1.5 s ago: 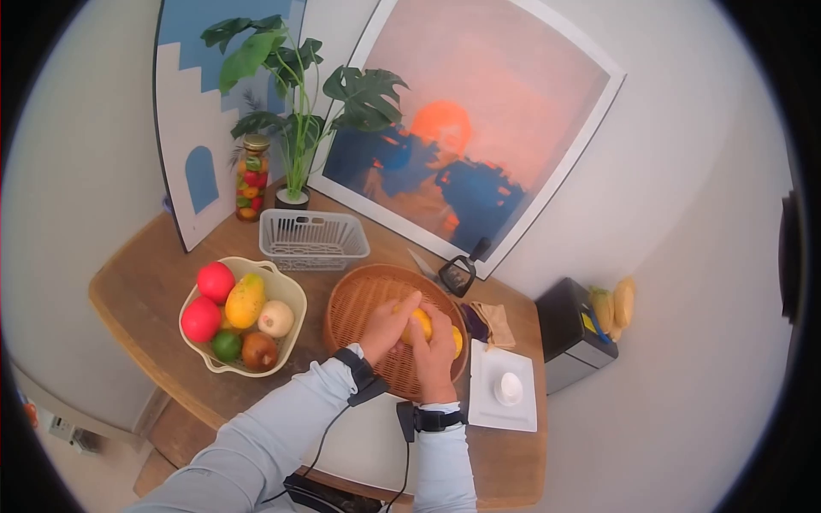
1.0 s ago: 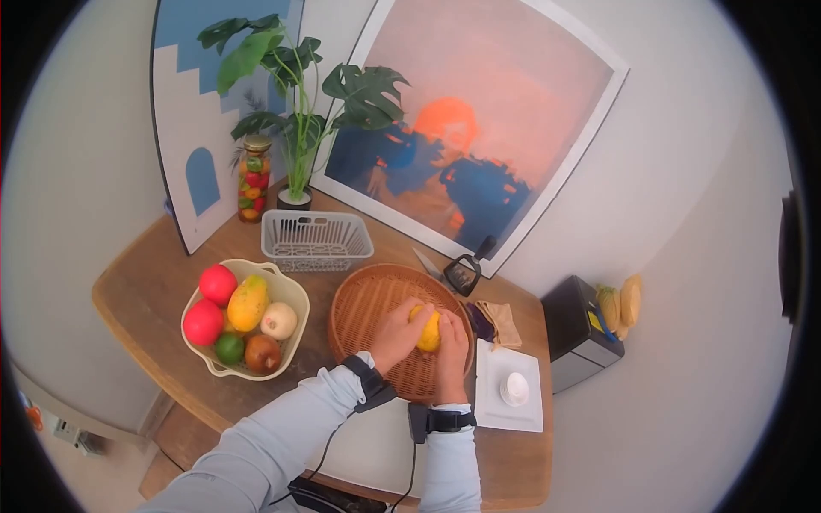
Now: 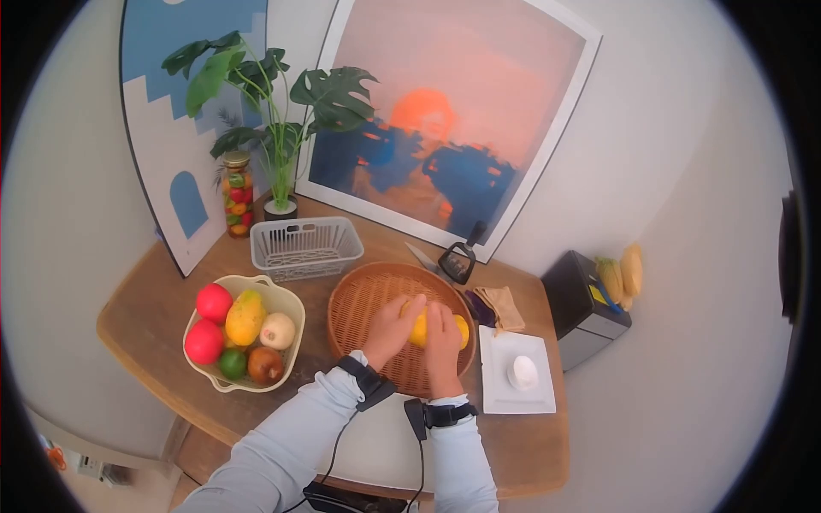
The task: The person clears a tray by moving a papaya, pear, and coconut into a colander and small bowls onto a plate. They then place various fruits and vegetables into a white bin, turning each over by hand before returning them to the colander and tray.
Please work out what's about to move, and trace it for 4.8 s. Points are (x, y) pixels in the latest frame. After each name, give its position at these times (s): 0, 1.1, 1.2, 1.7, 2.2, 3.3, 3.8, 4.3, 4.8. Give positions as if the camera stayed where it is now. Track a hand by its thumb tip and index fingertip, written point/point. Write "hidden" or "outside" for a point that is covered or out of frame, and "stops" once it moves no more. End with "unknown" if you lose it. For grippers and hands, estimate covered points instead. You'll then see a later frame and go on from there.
yellow mango: (418, 326) (419, 327) (429, 325) (429, 318) (430, 316) (428, 322) (431, 330) (387, 449) (368, 446)
left hand: (422, 301)/(422, 311) (422, 301)/(421, 307) (435, 309)/(434, 307) (425, 297)/(429, 308) (421, 298)/(431, 295) (423, 296)/(423, 308) (432, 300)/(426, 316) (387, 444)/(387, 430) (377, 452)/(383, 433)
right hand: (433, 308)/(428, 307) (428, 313)/(429, 304) (445, 312)/(434, 310) (445, 311)/(438, 308) (443, 307)/(445, 298) (428, 314)/(439, 304) (428, 324)/(430, 315) (389, 449)/(394, 432) (378, 464)/(377, 446)

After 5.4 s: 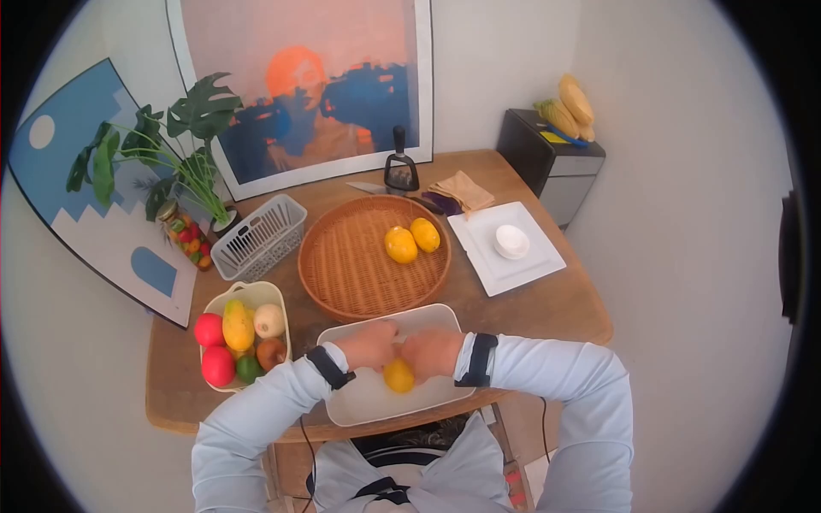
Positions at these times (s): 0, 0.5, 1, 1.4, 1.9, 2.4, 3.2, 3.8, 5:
yellow mango: (399, 373) (397, 368) (395, 362) (395, 359) (399, 363) (409, 382) (374, 221) (370, 222) (365, 220)
left hand: (399, 355)/(396, 340) (387, 357)/(384, 343) (391, 383)/(391, 355) (384, 366)/(390, 345) (384, 379)/(386, 348) (389, 384)/(387, 365) (354, 206)/(365, 209) (348, 217)/(359, 215) (341, 213)/(355, 200)
right hand: (415, 383)/(412, 365) (412, 358)/(411, 346) (416, 368)/(407, 354) (419, 375)/(413, 355) (407, 373)/(402, 342) (401, 393)/(399, 369) (364, 212)/(379, 204) (372, 218)/(376, 206) (372, 219)/(382, 207)

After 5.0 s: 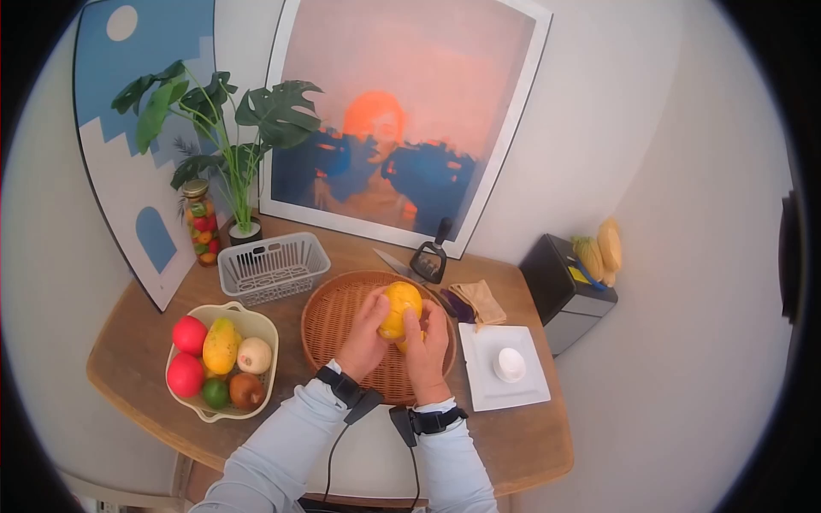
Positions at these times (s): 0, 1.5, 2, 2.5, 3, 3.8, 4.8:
left hand: (381, 297)/(395, 286) (390, 306)/(386, 291) (374, 297)/(376, 287) (389, 302)/(395, 303) (373, 294)/(392, 306) (391, 307)/(392, 298) (377, 298)/(393, 293)

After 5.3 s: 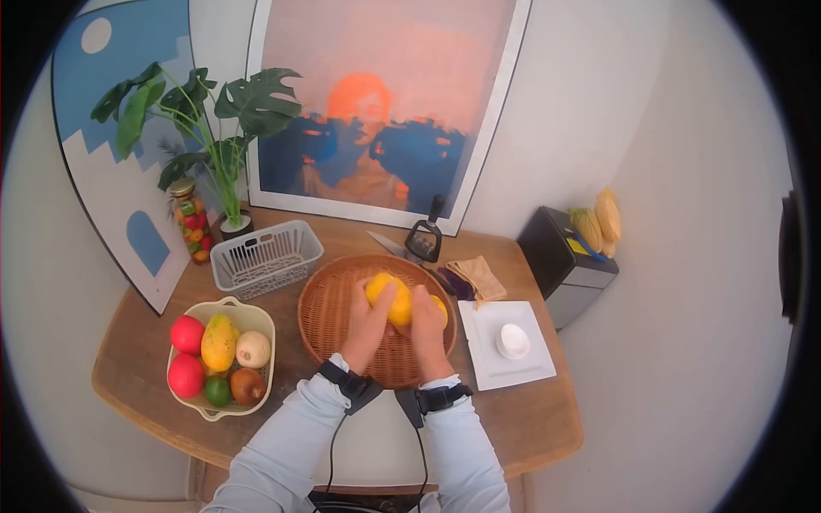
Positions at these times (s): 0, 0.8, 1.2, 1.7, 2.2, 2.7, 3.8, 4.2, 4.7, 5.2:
yellow mango: (390, 299) (379, 323) stops
yellow-green papaya: (218, 341) (218, 341) (220, 331) (224, 316) (392, 454) (386, 465) (388, 440) (375, 450) (373, 452) (372, 446)
left hand: (391, 290)/(381, 280) (373, 289)/(358, 280) (248, 332)/(239, 315) (241, 353)/(235, 308) (379, 445)/(397, 426) (353, 448)/(360, 427) (385, 455)/(381, 430) (375, 465)/(378, 436) (381, 467)/(380, 443) (374, 461)/(375, 437)
right hand: (410, 292)/(405, 292) (399, 300)/(400, 297) (354, 372)/(357, 364) (382, 416)/(387, 401) (431, 438)/(435, 420) (380, 482)/(361, 447) (393, 442)/(391, 420) (403, 465)/(393, 437) (396, 458)/(386, 430) (396, 462)/(385, 433)

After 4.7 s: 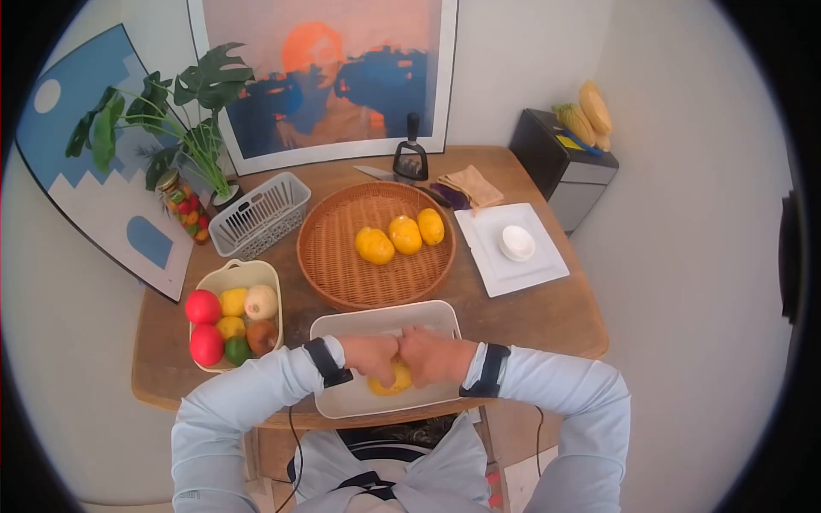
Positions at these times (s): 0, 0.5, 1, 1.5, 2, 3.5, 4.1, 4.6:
yellow-green papaya: (390, 377) (388, 370) (376, 373) (382, 361) (389, 363) (356, 221) (372, 223) (367, 222)
left hand: (396, 389)/(395, 365) (391, 385)/(391, 361) (386, 384)/(384, 356) (382, 381)/(377, 351) (386, 386)/(385, 353) (338, 201)/(362, 197) (358, 205)/(362, 204) (375, 207)/(365, 204)
right hand: (414, 380)/(400, 352) (412, 383)/(398, 354) (402, 373)/(385, 341) (407, 368)/(396, 337) (408, 377)/(394, 352) (358, 209)/(352, 196) (388, 198)/(392, 201) (378, 207)/(383, 202)

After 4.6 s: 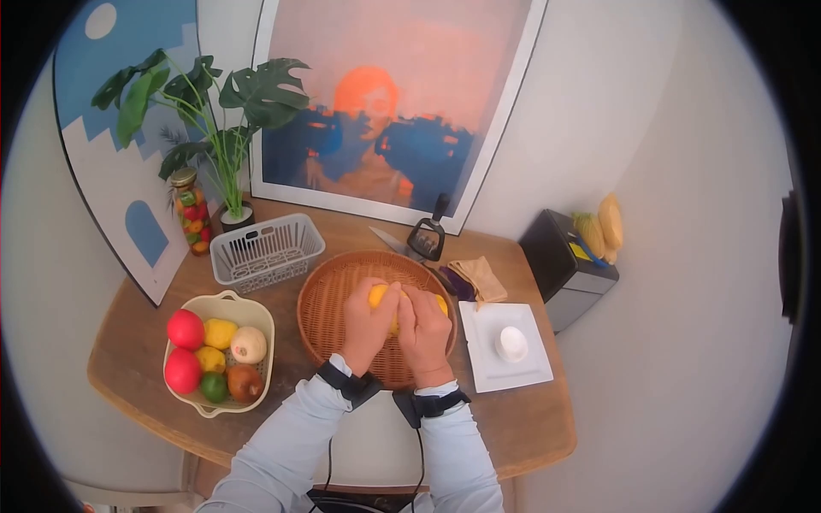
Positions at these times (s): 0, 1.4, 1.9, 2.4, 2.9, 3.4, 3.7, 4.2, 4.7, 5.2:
yellow-green papaya: (389, 307) (393, 303) (392, 303) (398, 308) (405, 304) (404, 306) (401, 300) (398, 297) (392, 292) (388, 290)
left hand: (401, 295)/(390, 287) (377, 278)/(387, 279) (376, 280)/(385, 277) (389, 285)/(394, 279) (379, 283)/(399, 273) (388, 287)/(398, 277) (417, 310)/(400, 271) (369, 276)/(385, 264) (382, 284)/(378, 262) (389, 284)/(377, 263)
right hand: (407, 299)/(409, 292) (401, 296)/(409, 286) (389, 304)/(400, 282) (418, 291)/(401, 290) (432, 290)/(410, 290) (432, 289)/(410, 291) (432, 291)/(415, 292) (394, 308)/(414, 284) (392, 308)/(413, 280) (406, 299)/(410, 285)

